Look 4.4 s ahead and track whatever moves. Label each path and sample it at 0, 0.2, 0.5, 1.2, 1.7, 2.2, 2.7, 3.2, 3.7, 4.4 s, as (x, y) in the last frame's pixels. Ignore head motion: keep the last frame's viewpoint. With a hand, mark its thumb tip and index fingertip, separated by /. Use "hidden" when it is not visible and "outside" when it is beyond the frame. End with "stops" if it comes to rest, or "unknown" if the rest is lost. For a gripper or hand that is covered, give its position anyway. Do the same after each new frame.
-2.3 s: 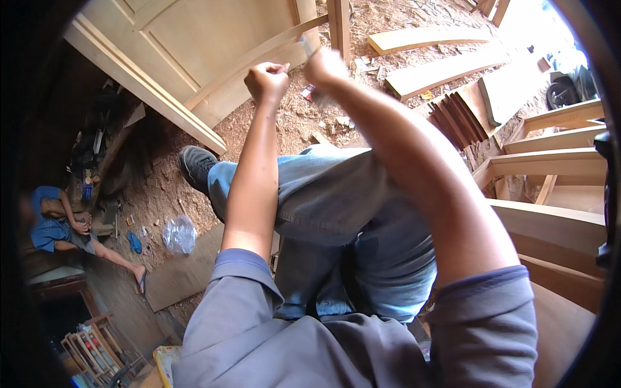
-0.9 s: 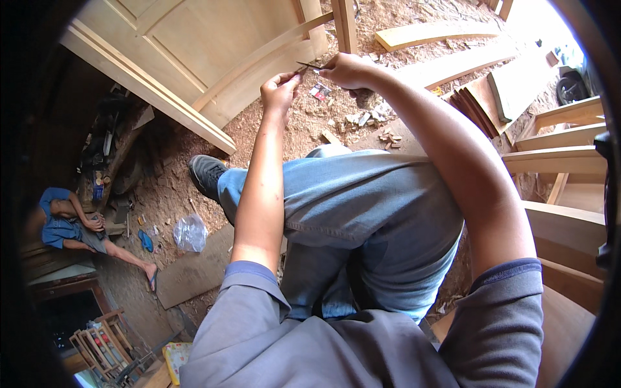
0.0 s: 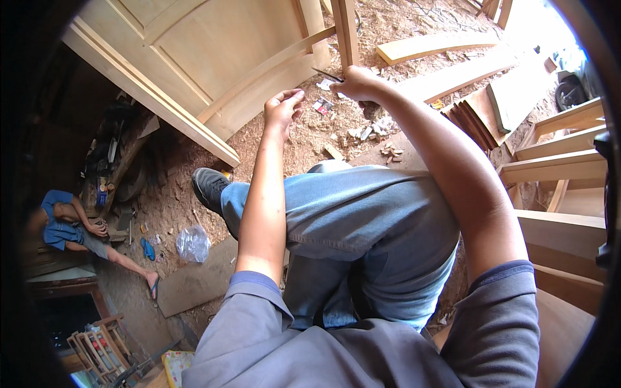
chisel with wooden handle: (345, 83) (339, 75) (336, 83) (388, 90) (407, 184) (399, 227) (405, 198) (402, 195) (388, 195) (385, 196)
small brown wooden peg: (294, 93) (318, 92) (326, 97) hidden hidden hidden hidden hidden hidden hidden
left hand: (301, 93)/(301, 92) (313, 93)/(315, 93) (317, 100)/(318, 95) (308, 126)/(309, 124) (276, 135)/(279, 134) (255, 145)/(258, 146) (244, 153)/(248, 152) (273, 137)/(273, 129) (283, 142)/(284, 131) (284, 142)/(286, 138)
right hand: (330, 90)/(349, 89) (328, 88)/(338, 85) (329, 100)/(338, 93) (375, 93)/(382, 81) (401, 190)/(408, 192) (392, 224)/(396, 228) (397, 198)/(399, 202) (392, 192)/(398, 196) (383, 199)/(390, 196) (382, 199)/(388, 195)

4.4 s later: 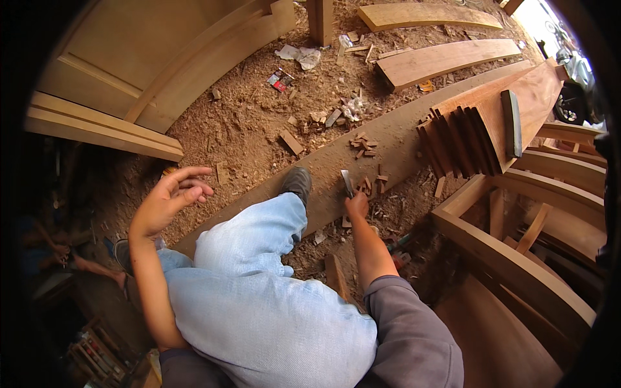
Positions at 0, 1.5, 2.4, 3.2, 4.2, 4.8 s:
chisel with wooden handle: (352, 194) (407, 95) (359, 71) (351, 112) (334, 104) (348, 101)
small brown wooden peg: hidden (373, 102) (283, 87) (279, 95) (285, 72) (288, 91)
left hand: (203, 190)/(210, 172) (361, 95)/(365, 94) (303, 83)/(303, 80) (301, 96)/(295, 89) (290, 69)/(289, 65) (296, 94)/(293, 87)
right hand: (348, 198)/(355, 191) (377, 106)/(394, 97) (347, 85)/(326, 40) (349, 117)/(327, 91) (336, 123)/(324, 99) (344, 116)/(338, 113)

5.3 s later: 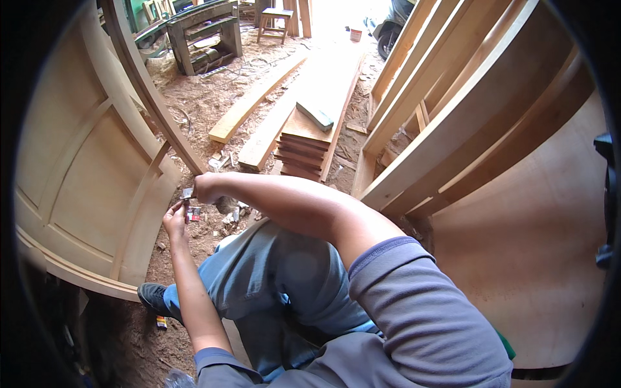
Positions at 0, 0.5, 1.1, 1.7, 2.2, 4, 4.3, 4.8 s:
chisel with wooden handle: (199, 192) (202, 158) (203, 191) (206, 157) (205, 190) (221, 171) (212, 192) (196, 196)
left hand: (182, 203)/(182, 201) (192, 198)/(189, 196) (182, 202)/(182, 198) (187, 195)/(187, 195) (184, 196)/(189, 196) (190, 204)/(194, 205) (193, 202)/(197, 204) (186, 197)/(190, 199)
right hand: (204, 198)/(206, 199) (203, 165)/(196, 158) (203, 196)/(190, 197) (203, 164)/(197, 159) (205, 192)/(198, 195) (213, 168)/(210, 170) (212, 194)/(208, 195) (201, 192)/(200, 189)

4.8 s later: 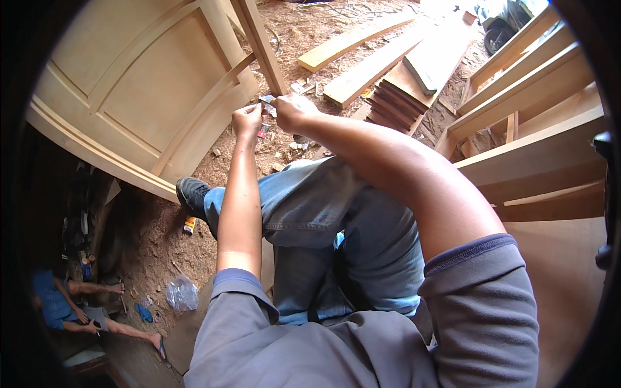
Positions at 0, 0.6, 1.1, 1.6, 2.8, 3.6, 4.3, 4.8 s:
chisel with wooden handle: (279, 109) (293, 113) (280, 110) (318, 68) (327, 95) (318, 51) (298, 112) (326, 92)
small brown wooden peg: (259, 106) (267, 118) (263, 108) (280, 125) (275, 111) (279, 114) (270, 115) (276, 109)
left hand: (266, 108)/(269, 111) (269, 117)/(273, 118) (264, 109)/(267, 113) (283, 122)/(284, 126) (277, 114)/(280, 115) (276, 113)/(279, 115) (270, 115)/(274, 116) (279, 115)/(282, 117)
right hand: (287, 106)/(286, 103) (293, 115)/(283, 115) (282, 115)/(285, 115) (312, 72)/(312, 74) (319, 92)/(312, 90) (314, 62)/(312, 66) (293, 115)/(290, 115) (320, 86)/(318, 86)

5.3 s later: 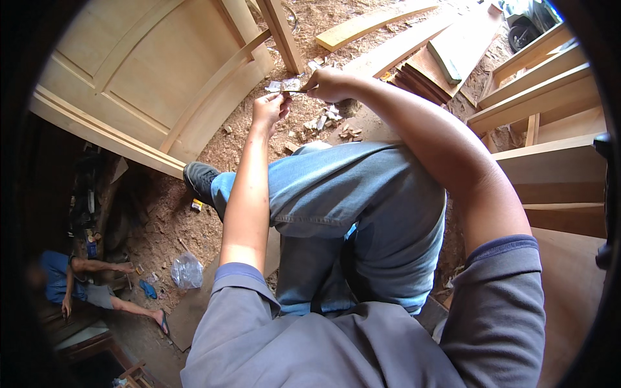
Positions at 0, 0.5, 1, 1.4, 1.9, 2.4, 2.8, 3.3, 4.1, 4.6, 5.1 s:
chisel with wooden handle: (315, 92) (308, 92) (304, 91) (322, 57) (310, 87) (306, 87) (344, 65) (309, 96) (310, 92) (343, 60) (309, 89)
small brown wooden peg: (283, 95) (280, 93) (280, 92) (295, 100) (279, 92) (282, 86) (290, 92) (283, 98) (283, 94) stops
left hand: (282, 95)/(287, 94) (278, 92)/(282, 91) (280, 90)/(285, 91) (294, 97)/(296, 98) (284, 95)/(287, 96) (284, 89)/(287, 90) (295, 93)/(297, 95) (287, 98)/(286, 100) (285, 95)/(283, 96) (297, 95)/(291, 95) (297, 94)/(294, 95)
right hand: (308, 96)/(303, 95) (305, 92)/(297, 91) (307, 90)/(307, 92) (316, 62)/(316, 62) (309, 88)/(308, 88) (310, 89)/(311, 89) (337, 60)/(334, 57) (306, 97)/(308, 100) (308, 96)/(311, 98) (333, 53)/(330, 49) (309, 91)/(307, 93)

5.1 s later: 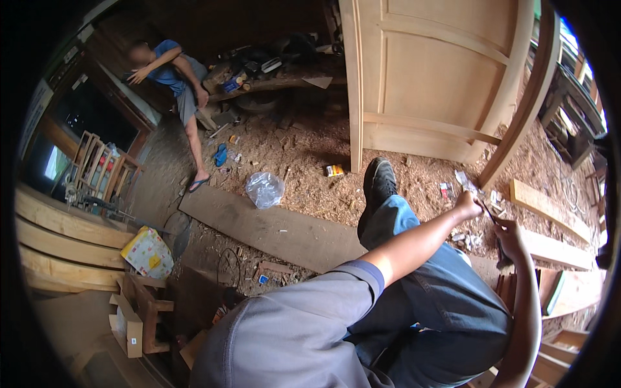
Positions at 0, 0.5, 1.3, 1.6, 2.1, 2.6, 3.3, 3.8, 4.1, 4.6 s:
chisel with wooden handle: (496, 224) (501, 228) (494, 225) (497, 220) (501, 224) (496, 218) (533, 249) (542, 290) (547, 313) (542, 298)
small brown wooden peg: (477, 200) (487, 206) (477, 203) (480, 197) (484, 204) (484, 195) (500, 221) (537, 256) (559, 276) (529, 286)
left hand: (482, 213)/(480, 211) (482, 212)/(479, 210) (475, 203)/(477, 204) (480, 198)/(481, 198) (484, 208)/(481, 206) (485, 197)/(484, 198) (498, 227)/(496, 226) (534, 260)/(532, 260) (554, 280)/(553, 277) (526, 287)/(525, 283)
right hand: (495, 226)/(492, 224) (499, 227)/(497, 222) (492, 224)/(489, 217) (498, 221)/(495, 221) (500, 226)/(497, 218) (497, 216)/(494, 215) (531, 242)/(529, 244) (542, 287)/(546, 277) (546, 315)/(552, 304) (538, 290)/(539, 292)

